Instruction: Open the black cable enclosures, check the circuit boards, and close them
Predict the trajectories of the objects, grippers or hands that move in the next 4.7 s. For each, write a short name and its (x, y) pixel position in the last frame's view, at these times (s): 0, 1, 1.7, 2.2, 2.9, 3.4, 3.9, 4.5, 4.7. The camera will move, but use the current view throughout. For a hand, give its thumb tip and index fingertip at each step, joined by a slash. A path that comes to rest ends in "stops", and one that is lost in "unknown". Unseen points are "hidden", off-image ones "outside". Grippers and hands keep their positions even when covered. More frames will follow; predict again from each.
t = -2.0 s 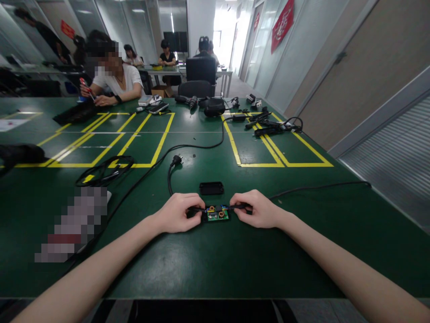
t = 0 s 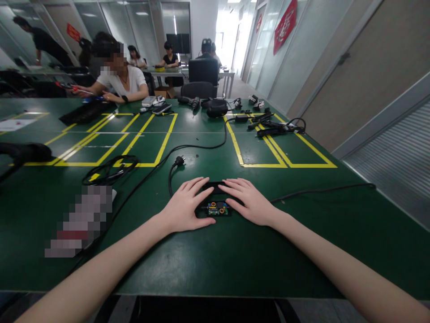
black enclosure lid: (215, 188) (216, 195) (218, 196) (219, 208) (219, 205) (220, 211) (220, 213) (219, 212) (213, 210)
left hand: (213, 220)/(215, 190) (212, 218)/(214, 203) (211, 217)/(212, 206) (210, 218)/(215, 203) (214, 217)/(217, 203) (218, 219)/(216, 210) (219, 222)/(213, 212) (220, 222)/(213, 213) (220, 218)/(207, 215)
right hand: (227, 199)/(217, 187) (229, 198)/(226, 202) (231, 198)/(234, 203) (238, 210)/(234, 208) (226, 215)/(219, 204) (224, 217)/(223, 213) (220, 224)/(218, 212) (220, 220)/(218, 210) (226, 214)/(215, 206)

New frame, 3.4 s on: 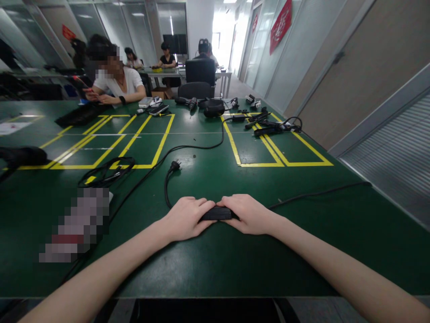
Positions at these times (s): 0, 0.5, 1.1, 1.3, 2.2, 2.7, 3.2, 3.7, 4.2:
black power cable with inline circuit board: (217, 214) (217, 215) (216, 214) (212, 212) (213, 212) (224, 191) (225, 189) (218, 205) (223, 207)
black enclosure lid: (217, 212) (217, 213) (216, 212) (210, 210) (213, 211) (223, 189) (224, 188) (218, 204) (223, 204)
black enclosure base: (217, 217) (217, 219) (216, 218) (217, 218) (216, 217) (222, 195) (223, 193) (218, 210) (223, 211)
left hand: (215, 220)/(214, 211) (216, 222)/(211, 213) (218, 222)/(211, 213) (217, 218)/(205, 216) (215, 216)/(203, 218) (180, 184)/(164, 165) (178, 183)/(164, 159) (217, 215)/(214, 196) (215, 215)/(220, 195)
right hand: (222, 218)/(220, 214) (218, 224)/(216, 212) (217, 221)/(216, 210) (223, 214)/(212, 207) (218, 222)/(207, 207) (226, 195)/(217, 183) (227, 193)/(220, 181) (225, 209)/(214, 198) (221, 217)/(225, 200)

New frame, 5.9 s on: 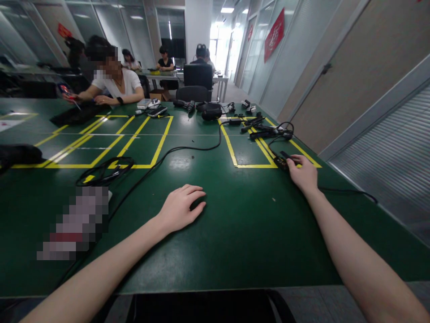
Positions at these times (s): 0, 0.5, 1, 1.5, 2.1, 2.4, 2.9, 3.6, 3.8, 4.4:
black power cable with inline circuit board: (286, 161) (291, 160) (256, 187) (213, 219) (213, 209) (213, 209) (211, 203) (213, 208) (213, 212) (212, 215)
black enclosure lid: (286, 158) (269, 170) (246, 186) (213, 209) (209, 188) stops
black enclosure base: (282, 163) (285, 167) (260, 190) (216, 231) (216, 231) (215, 225) (214, 216) stops
left hand: (203, 202)/(206, 197) (203, 203)/(206, 199) (203, 204)/(206, 200) (213, 225)/(214, 210) (210, 221)/(215, 193) (208, 211)/(214, 196) (202, 200)/(203, 199) (197, 205)/(202, 207) (197, 211)/(201, 212) (197, 215)/(200, 216)
right hand: (288, 160)/(288, 158) (286, 159)/(318, 141) unknown

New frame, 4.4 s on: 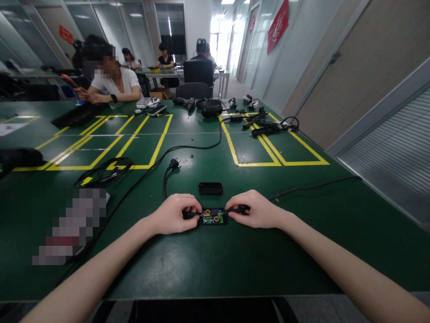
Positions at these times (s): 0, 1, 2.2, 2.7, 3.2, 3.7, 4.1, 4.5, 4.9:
left hand: (196, 217)/(199, 218) (194, 210)/(199, 210) (194, 211)/(197, 214) (196, 211)/(196, 215) (205, 219)/(210, 202) (206, 220)/(210, 206) stops
right hand: (229, 215)/(227, 215) (228, 209)/(221, 208) (227, 213)/(226, 212) (224, 207)/(225, 209) (222, 203)/(213, 203) (223, 206)/(214, 206) (223, 206)/(215, 206) (225, 205)/(217, 207) (221, 198)/(216, 188)

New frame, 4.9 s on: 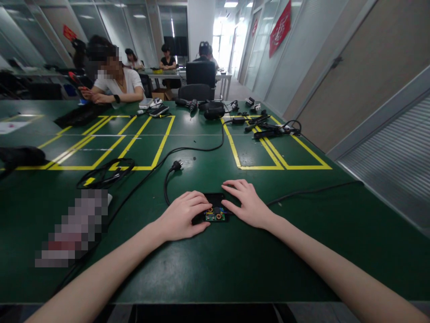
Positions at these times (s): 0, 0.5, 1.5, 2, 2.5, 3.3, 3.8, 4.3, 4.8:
black enclosure lid: (214, 199) (215, 198) (215, 200) (214, 200) (216, 202) (217, 212) (216, 208) (215, 206) (217, 210)
left hand: (207, 222)/(213, 210) (208, 221)/(212, 211) (209, 222)/(210, 215) (210, 220)/(209, 215) (210, 220)/(202, 214) (208, 221)/(209, 211) (208, 212)/(210, 204) (211, 215)/(210, 202) (214, 217)/(216, 203)
right hand: (223, 201)/(218, 191) (223, 203)/(220, 195) (222, 205)/(223, 198) (223, 207)/(224, 199) (225, 208)/(225, 202) (230, 207)/(225, 209) (226, 219)/(222, 207) (223, 214)/(222, 209) (218, 217)/(216, 212)

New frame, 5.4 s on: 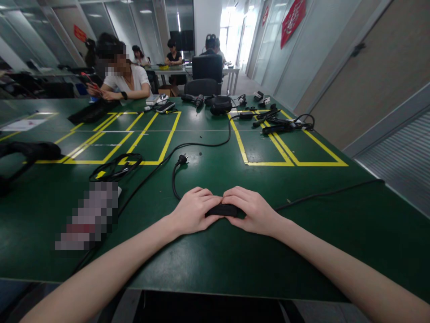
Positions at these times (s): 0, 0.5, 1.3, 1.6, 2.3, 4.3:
left hand: (224, 215)/(223, 205) (223, 219)/(227, 201) (223, 221)/(216, 212) (223, 221)/(215, 212) (219, 218)/(217, 197) (208, 204)/(214, 190)
right hand: (227, 213)/(221, 208) (227, 214)/(224, 212) (229, 219)/(221, 209) (228, 219)/(221, 209) (234, 212)/(229, 204) unknown

